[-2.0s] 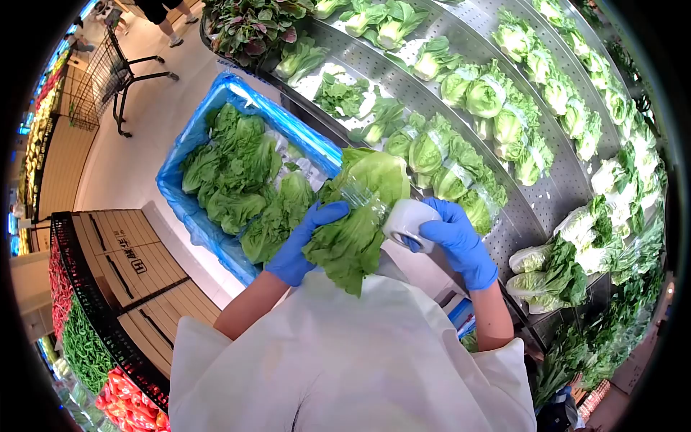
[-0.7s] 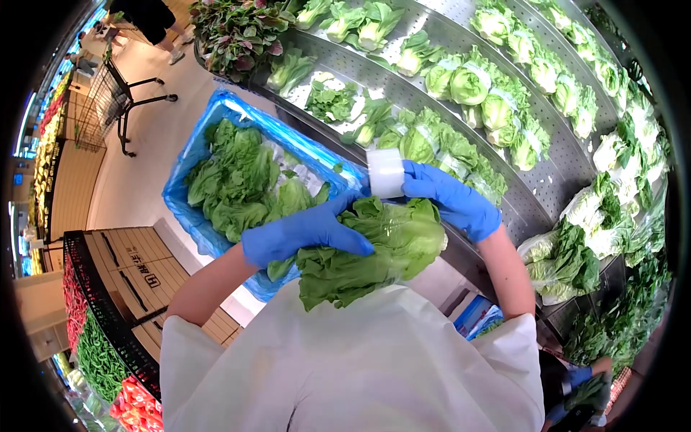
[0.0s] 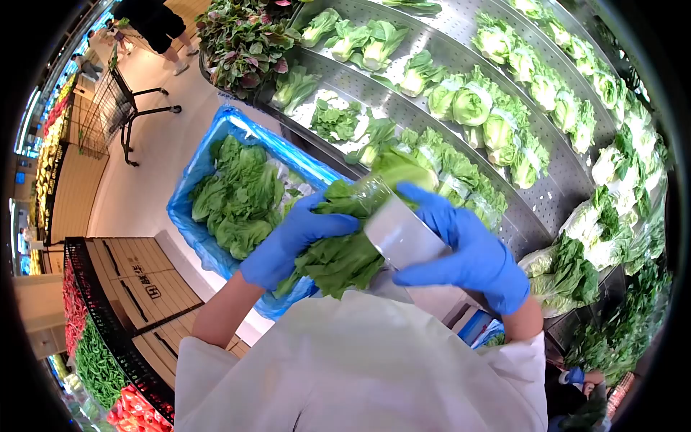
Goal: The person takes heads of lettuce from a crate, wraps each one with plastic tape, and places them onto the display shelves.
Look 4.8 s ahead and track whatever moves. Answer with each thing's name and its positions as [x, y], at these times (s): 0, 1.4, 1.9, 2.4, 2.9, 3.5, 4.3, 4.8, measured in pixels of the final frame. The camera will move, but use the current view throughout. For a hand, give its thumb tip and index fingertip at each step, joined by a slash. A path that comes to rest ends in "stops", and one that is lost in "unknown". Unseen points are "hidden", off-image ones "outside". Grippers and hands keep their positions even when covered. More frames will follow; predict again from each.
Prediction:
roll of clear plastic tape: [404, 235] [423, 228] [401, 245] [410, 214] [428, 230] [417, 238] [424, 231] hidden
head of green lettuce: [356, 225] [373, 223] [412, 292] [391, 262] [389, 214] [381, 218] [408, 239] [527, 221]
left hand: [356, 225]/[361, 199] [367, 231]/[374, 202] [382, 301]/[404, 260] [388, 257]/[389, 210] [364, 231]/[367, 208] [372, 208]/[379, 192] [382, 224]/[395, 214] [491, 200]/[489, 196]
right hand: [399, 283]/[390, 228] [438, 269]/[411, 221] [418, 279]/[402, 246] [428, 259]/[406, 204] [433, 254]/[424, 222] [426, 263]/[414, 232] [414, 236]/[416, 223] [474, 228]/[464, 221]

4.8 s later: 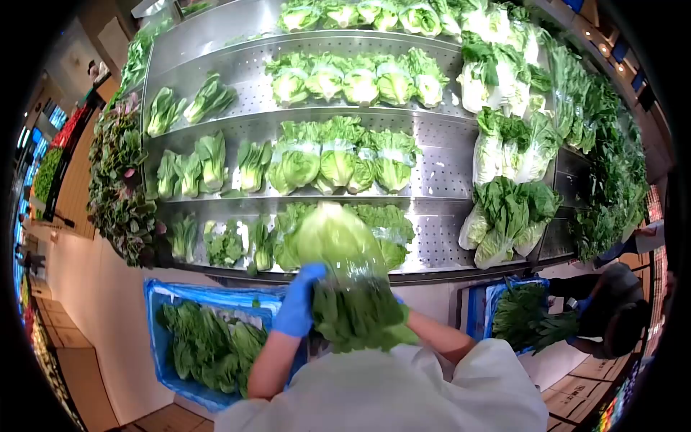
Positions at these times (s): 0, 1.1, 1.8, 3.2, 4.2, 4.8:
roll of clear plastic tape: hidden [462, 265] [466, 242] [288, 324] [235, 354] [280, 317]
head of green lettuce: [348, 279] [423, 137] [423, 168] [430, 163] stops
head of green lettuce: [248, 343] [248, 343] [248, 343] [248, 343] [201, 357] [227, 349]
left hand: [321, 270]/[329, 258] [429, 169]/[436, 169] [450, 176]/[444, 170] [235, 347]/[220, 352] [190, 359]/[190, 344] [212, 348]/[227, 334]
right hand: [358, 276]/[346, 276] [468, 250]/[464, 251] [468, 227]/[465, 228] [272, 306]/[275, 313] [212, 350]/[220, 341] [274, 303]/[271, 295]

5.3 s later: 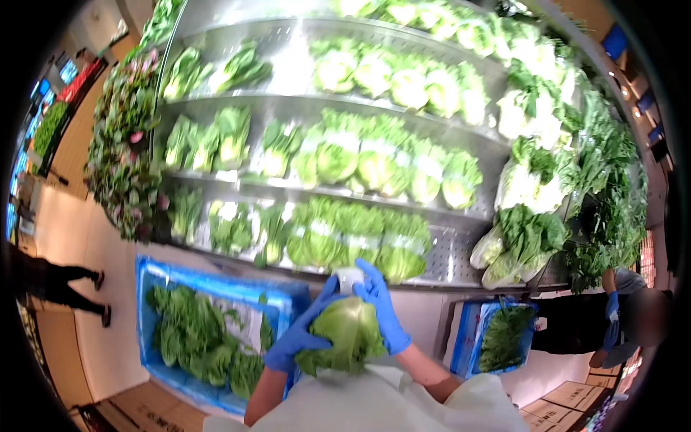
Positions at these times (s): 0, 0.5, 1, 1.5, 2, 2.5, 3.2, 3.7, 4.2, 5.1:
roll of clear plastic tape: [349, 280] [374, 277] [359, 275] [361, 281] [361, 273] [363, 273] [399, 301] [358, 315] [349, 315] [399, 296]
head of green lettuce: [343, 335] [369, 328] [357, 341] [362, 343] [362, 336] [360, 334] [344, 310] [349, 306] [316, 304] [323, 361]
left hand: [331, 348]/[340, 295] [358, 346]/[377, 291] [343, 364]/[368, 296] [348, 359]/[367, 296] [346, 352]/[366, 290] [342, 342]/[359, 285] [335, 305]/[336, 285] [350, 304]/[330, 274] [330, 314]/[287, 279] [301, 357]/[323, 306]
right hand: [353, 287]/[357, 265] [390, 271]/[380, 259] [371, 290]/[365, 264] [370, 259]/[367, 255] [379, 277]/[376, 265] [382, 250]/[378, 240] [409, 293]/[397, 279] [351, 319]/[360, 303] [356, 329]/[349, 308] [428, 302]/[404, 274]

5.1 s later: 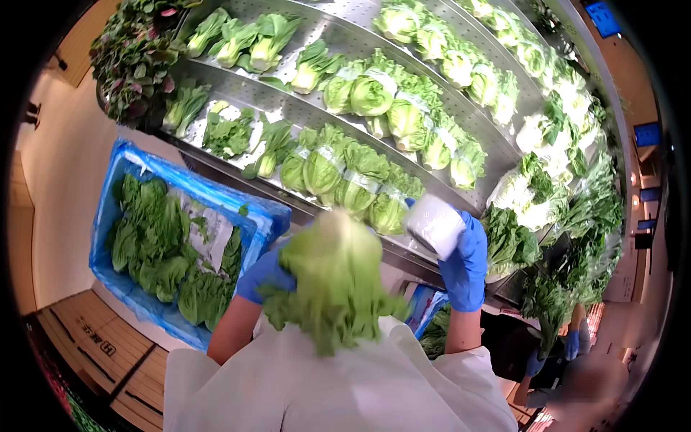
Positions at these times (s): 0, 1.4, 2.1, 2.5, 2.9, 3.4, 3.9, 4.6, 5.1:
roll of clear plastic tape: [435, 226] [423, 225] [468, 272] [416, 276] [395, 258] [427, 276] [412, 248] [395, 217] [377, 202]
head of green lettuce: [333, 281] [360, 297] [376, 246] [371, 252] [346, 237] [342, 248] [378, 289] [393, 273] [361, 268]
left hand: [318, 267]/[346, 218] [338, 332]/[387, 259] [374, 260]/[375, 220] [370, 241]/[366, 212] [339, 230]/[333, 207] [337, 231]/[349, 219] [383, 267]/[391, 253] [394, 296]/[401, 247] [364, 259]/[367, 224]
right hand: [471, 235]/[439, 209] [421, 254]/[412, 221] [455, 262]/[451, 253] [391, 259]/[391, 258] [375, 255]/[386, 239] [427, 292]/[413, 256] [401, 303]/[387, 272] [398, 230]/[379, 219] [401, 218]/[365, 197]

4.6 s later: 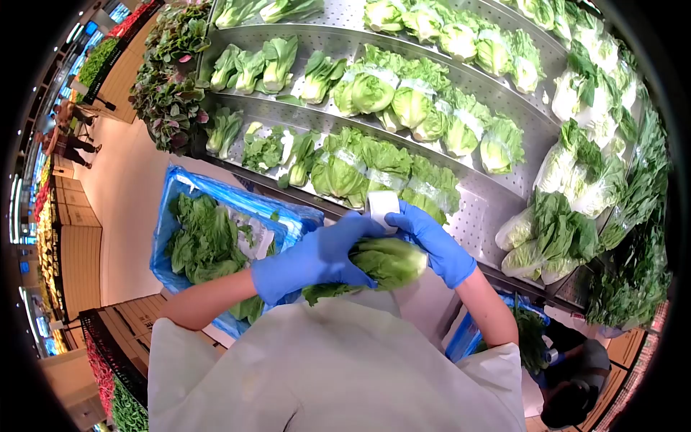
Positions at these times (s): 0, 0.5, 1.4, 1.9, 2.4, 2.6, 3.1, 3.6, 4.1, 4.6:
roll of clear plastic tape: [383, 208] [330, 192] [372, 262] [406, 263] [342, 215] [321, 217] [388, 262] [371, 217] [310, 195] [380, 269]
head of green lettuce: [369, 267] [338, 260] [313, 227] [339, 239] [353, 294] [352, 288] [331, 243] [354, 290] [318, 257] [333, 243]
left hand: [369, 291]/[382, 239] [330, 250]/[344, 216] [295, 210]/[311, 204] [323, 219]/[339, 213] [347, 268]/[365, 256] [340, 255]/[355, 247] [308, 225]/[332, 211] [344, 278]/[379, 256] [321, 230]/[330, 183] [301, 231]/[327, 200]
right hand: [384, 221]/[370, 212] [347, 204]/[328, 189] [366, 285]/[364, 264] [408, 272]/[414, 256] [358, 238]/[338, 219] [341, 226]/[329, 223] [386, 295]/[376, 267] [382, 249]/[360, 215] [312, 253]/[302, 207] [370, 304]/[366, 264]

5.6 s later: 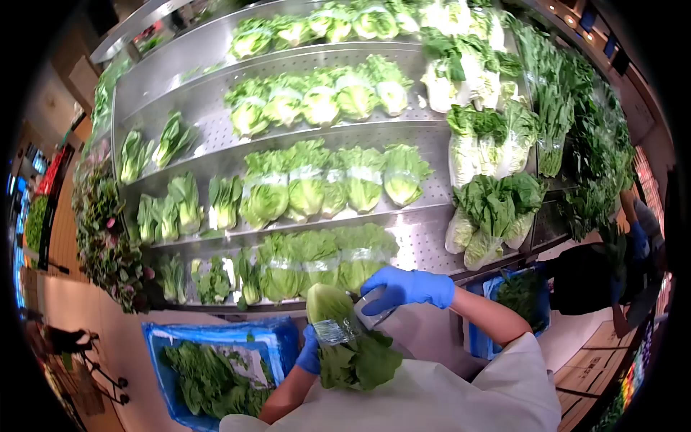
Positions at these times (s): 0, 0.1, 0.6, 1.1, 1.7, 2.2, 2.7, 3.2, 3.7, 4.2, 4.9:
roll of clear plastic tape: [374, 307] [383, 295] [414, 271] [419, 275] [419, 244] [386, 235] [286, 336] [245, 379] [241, 382] [240, 380] [241, 377]
head of green lettuce: [343, 337] [353, 328] [353, 254] [335, 128] [334, 82] [329, 76] stops
head of green lettuce: hidden hidden hidden hidden hidden hidden [193, 357] [193, 357] [188, 358] [195, 378] [204, 380]
left hand: [314, 312]/[334, 304] [327, 303]/[346, 296] [334, 233]/[344, 230] [325, 143]/[345, 92] [344, 75]/[348, 72] [241, 181]/[240, 168] [243, 410]/[235, 407] [195, 370]/[184, 369] [184, 341]/[173, 346] [199, 380]/[175, 373] [203, 389]/[188, 373]
right hand: [368, 310]/[362, 297] [375, 301]/[370, 292] [409, 265]/[407, 268] [416, 267]/[414, 267] [419, 235]/[419, 239] [387, 221]/[388, 226] [277, 326]/[278, 327] [236, 372]/[240, 372] [232, 373]/[236, 372] [231, 370]/[235, 370] [232, 367]/[235, 366]

